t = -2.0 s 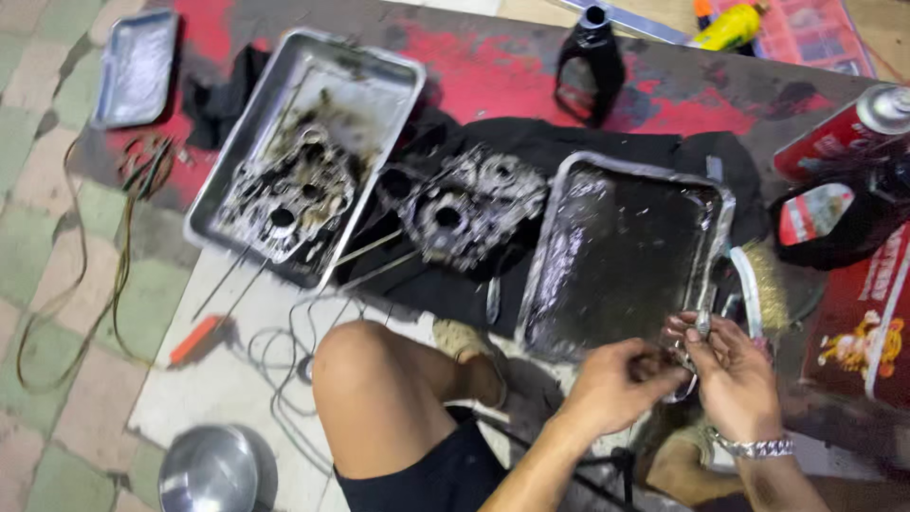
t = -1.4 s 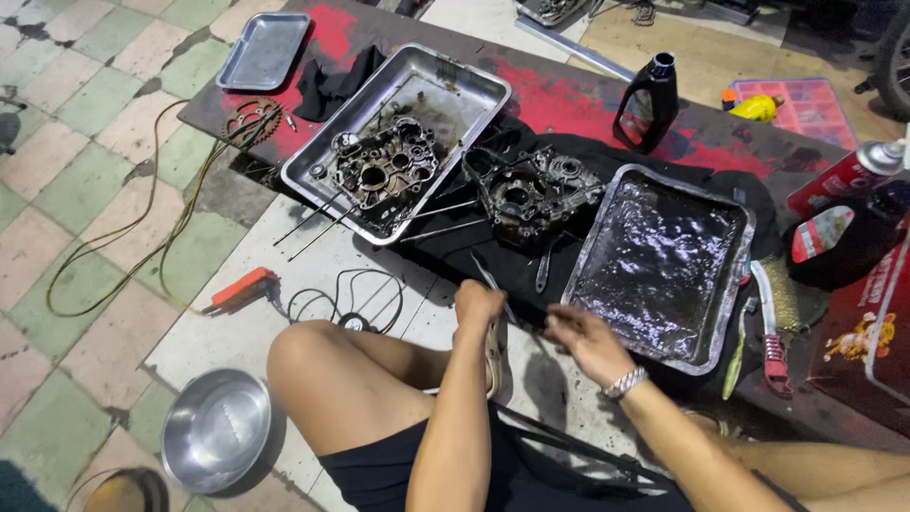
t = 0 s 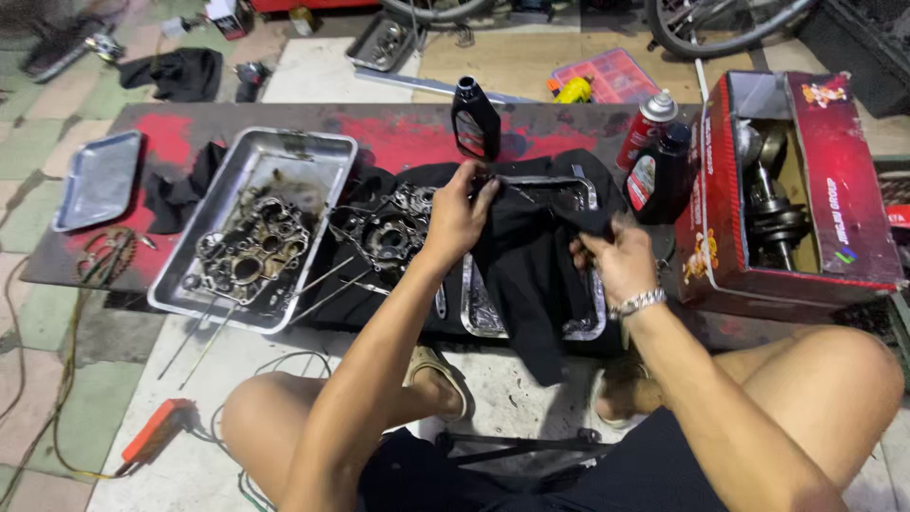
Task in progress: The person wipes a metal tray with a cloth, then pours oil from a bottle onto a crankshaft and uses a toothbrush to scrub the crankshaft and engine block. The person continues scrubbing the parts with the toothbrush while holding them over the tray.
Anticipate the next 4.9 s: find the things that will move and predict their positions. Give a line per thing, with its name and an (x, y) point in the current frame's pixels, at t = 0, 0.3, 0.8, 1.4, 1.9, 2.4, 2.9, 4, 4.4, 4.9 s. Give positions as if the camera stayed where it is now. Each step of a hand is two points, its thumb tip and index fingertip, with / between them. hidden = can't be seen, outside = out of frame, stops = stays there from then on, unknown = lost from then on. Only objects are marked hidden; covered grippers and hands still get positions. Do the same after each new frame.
shallow rectangular metal tray: (537, 259) (540, 233) (539, 239) (542, 244) (545, 241) (549, 238) (547, 238) stops
black cloth rag: (529, 270) (526, 269) (536, 256) (534, 227) (531, 226) (554, 246) (558, 248) (577, 176) (500, 184) (507, 268)
left hand: (494, 184)/(484, 169) (468, 254)/(448, 251) (468, 264)/(465, 250) (472, 264)/(469, 250) (474, 263)/(470, 252) (475, 261)/(473, 250) (473, 263)/(470, 253) (480, 258)/(470, 230) (477, 260)/(470, 232) (468, 251)/(463, 236)
right hand: (580, 233)/(583, 224) (537, 264)/(549, 232) (531, 256)/(556, 228) (534, 207)/(544, 183) (554, 195)/(542, 184) (581, 245)/(591, 231) (587, 258)/(602, 250) (555, 195)/(579, 175) (510, 205)/(511, 180) (516, 265)/(510, 243)

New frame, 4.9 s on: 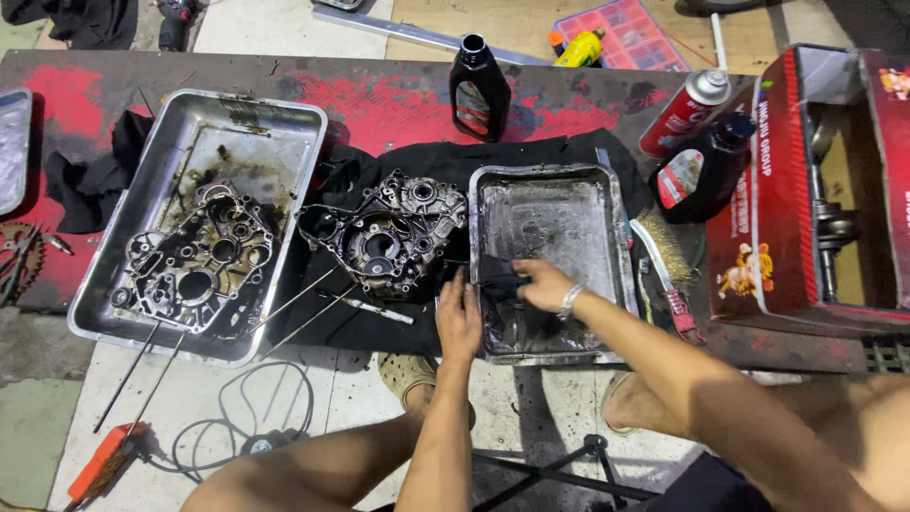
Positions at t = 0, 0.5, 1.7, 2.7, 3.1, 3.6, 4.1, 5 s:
shallow rectangular metal tray: (550, 263) (557, 265) (559, 266) (567, 268) (567, 271) (563, 267) (583, 225) (589, 203)
black cloth rag: (509, 292) (565, 296) (553, 323) (524, 226) (517, 318) (611, 399) (611, 256) (588, 131)
left hand: (469, 285)/(461, 265) (467, 280)/(463, 276) (483, 298)/(478, 281) (488, 302)/(487, 290) (488, 303)/(485, 291) (486, 297)/(483, 284) (496, 307)/(499, 281) (524, 283)/(540, 245)
right hand: (519, 290)/(510, 262) (573, 294)/(591, 259) (591, 344)/(555, 343) (511, 256)/(512, 224) (545, 352)/(509, 326) (620, 396)/(595, 379) (628, 265)/(643, 241) (579, 184)/(577, 149)

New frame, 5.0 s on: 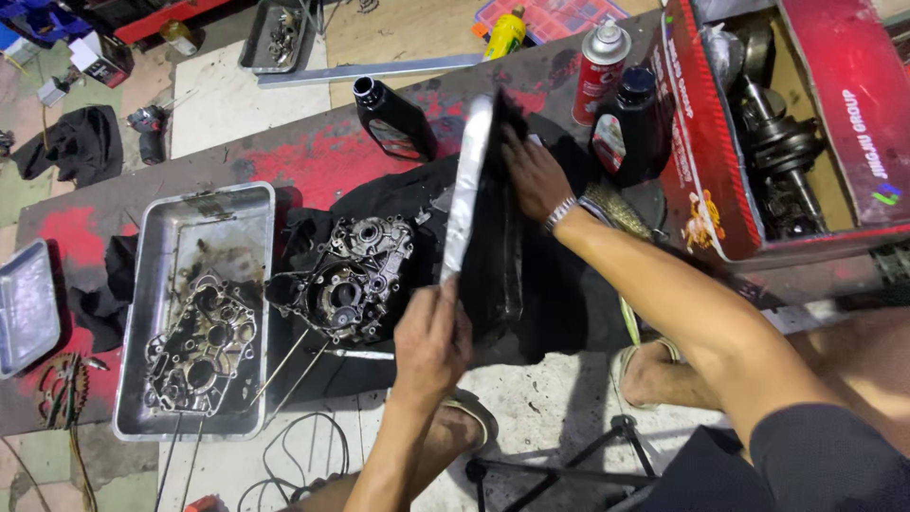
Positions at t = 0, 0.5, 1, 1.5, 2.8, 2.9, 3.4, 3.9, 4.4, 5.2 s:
shallow rectangular metal tray: (486, 220) (485, 218) (448, 236) (518, 270) (530, 261) (530, 265) (533, 270) (555, 255) stops
black cloth rag: (512, 125) (509, 291) (526, 316) (534, 258) (483, 336) (482, 357) (593, 347) (467, 344) (251, 367) (235, 224)
left hand: (456, 309)/(453, 273) (460, 313)/(460, 283) (401, 309)/(396, 293) (441, 319)/(439, 311) (455, 325)/(452, 315) (454, 325)/(453, 316) (458, 327)/(455, 319) (419, 384)/(419, 353) (239, 412)/(225, 398) (189, 274)/(167, 287)
right hand: (521, 178)/(507, 146) (507, 291)/(503, 257) (542, 287)/(538, 295) (560, 253)/(577, 215) (494, 378)/(480, 352) (493, 401)/(483, 376) (616, 370)/(594, 356) (451, 352)/(446, 337) (386, 377)/(378, 374) (413, 355)/(410, 355)

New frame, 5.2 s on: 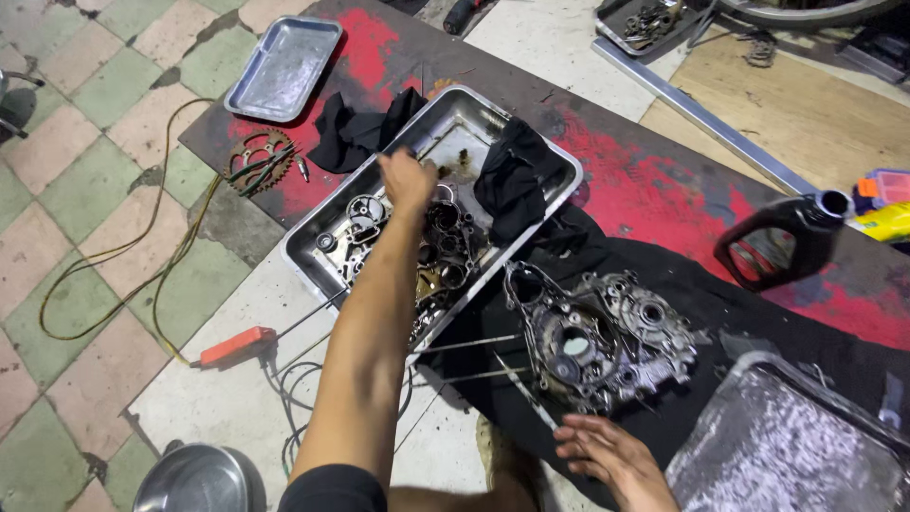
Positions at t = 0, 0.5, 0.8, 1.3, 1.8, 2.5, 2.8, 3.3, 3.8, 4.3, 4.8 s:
shallow rectangular metal tray: (789, 455) (789, 455) (789, 455) (754, 436) (728, 442) (716, 423) (723, 431) (724, 434) (728, 434) (733, 420) (727, 424)
black cloth rag: (364, 128) (382, 83) outside outside (799, 425) outside (731, 490) (755, 395) (859, 417) outside (864, 477)
left hand: (438, 165)/(411, 158) (412, 84)/(401, 54) outside (733, 459)/(735, 408) (674, 451)/(668, 429) (664, 446)/(655, 419) (665, 447)/(660, 421) (671, 446)/(662, 421) (677, 439)/(667, 425) (682, 445)/(673, 433) (689, 445)/(678, 425)
right hand: (588, 435)/(572, 422) (626, 437)/(618, 408) outside/(865, 416) outside (785, 401)/(849, 401) outside (697, 486)/(698, 437) (741, 383)/(745, 344) (882, 421)/outside outside (761, 468)/(833, 470)

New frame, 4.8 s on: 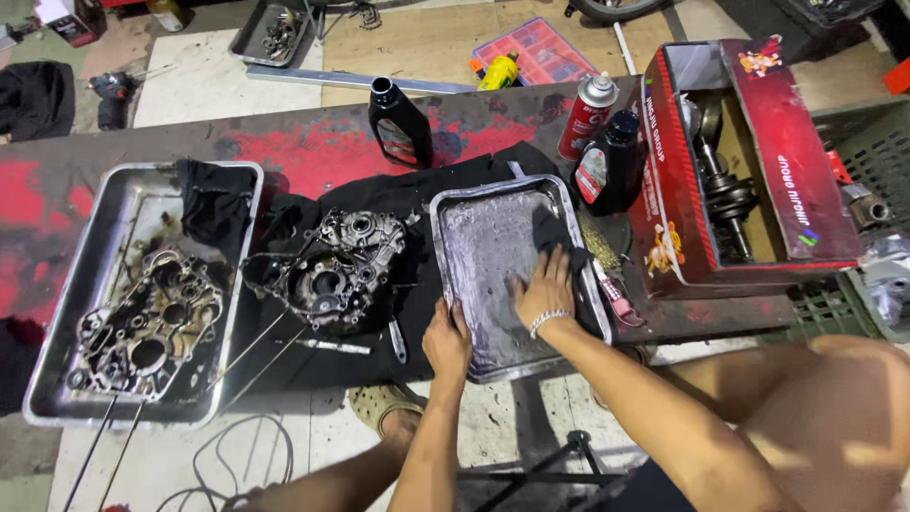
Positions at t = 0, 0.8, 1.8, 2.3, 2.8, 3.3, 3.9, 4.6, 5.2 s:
shallow rectangular metal tray: (518, 277) (518, 276) (522, 287) (526, 287) (528, 285) (548, 277) (506, 269) (521, 282) (498, 288)
black cloth rag: (557, 245) (555, 242) (544, 369) (546, 306) (502, 336) (509, 371) (467, 371) (547, 409) (610, 334)
left hand: (456, 305)/(447, 298) (455, 305)/(448, 303) (459, 310)/(451, 310) (462, 307)/(454, 307) (459, 309)/(455, 304) (472, 309)/(468, 292) (441, 311)/(433, 294) (449, 320)/(442, 325) (448, 320)/(446, 328)
right hand: (517, 285)/(548, 254) (545, 220)/(555, 212) (514, 368)/(525, 372) (553, 325)/(557, 303) (524, 333)/(489, 318) (497, 347)/(489, 322) (484, 394)/(471, 370) (536, 390)/(532, 358) (594, 329)/(589, 321)

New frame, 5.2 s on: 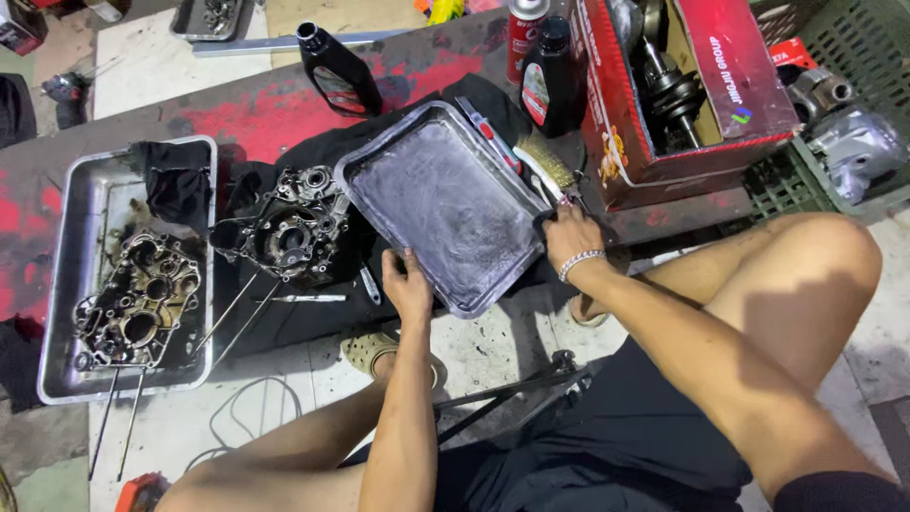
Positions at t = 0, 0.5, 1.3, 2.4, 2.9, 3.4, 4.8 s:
shallow rectangular metal tray: (444, 206) (446, 196) (476, 220) (477, 215) (473, 220) (458, 227) (467, 224)
black cloth rag: (569, 235) (504, 303) (461, 275) (391, 211) (389, 217) (481, 294) (470, 385)
left hand: (405, 248)/(406, 256) (404, 243)/(406, 256) (482, 321)/(469, 296) (418, 220)/(386, 200) (416, 234)/(386, 211) (497, 315)/(498, 307) (471, 376)/(465, 370)
right hand: (552, 233)/(548, 227) (485, 287)/(480, 280) (495, 288)/(486, 240) (488, 295)/(481, 240) (485, 295)/(477, 243) (540, 258)/(528, 226) (569, 243)/(565, 232)

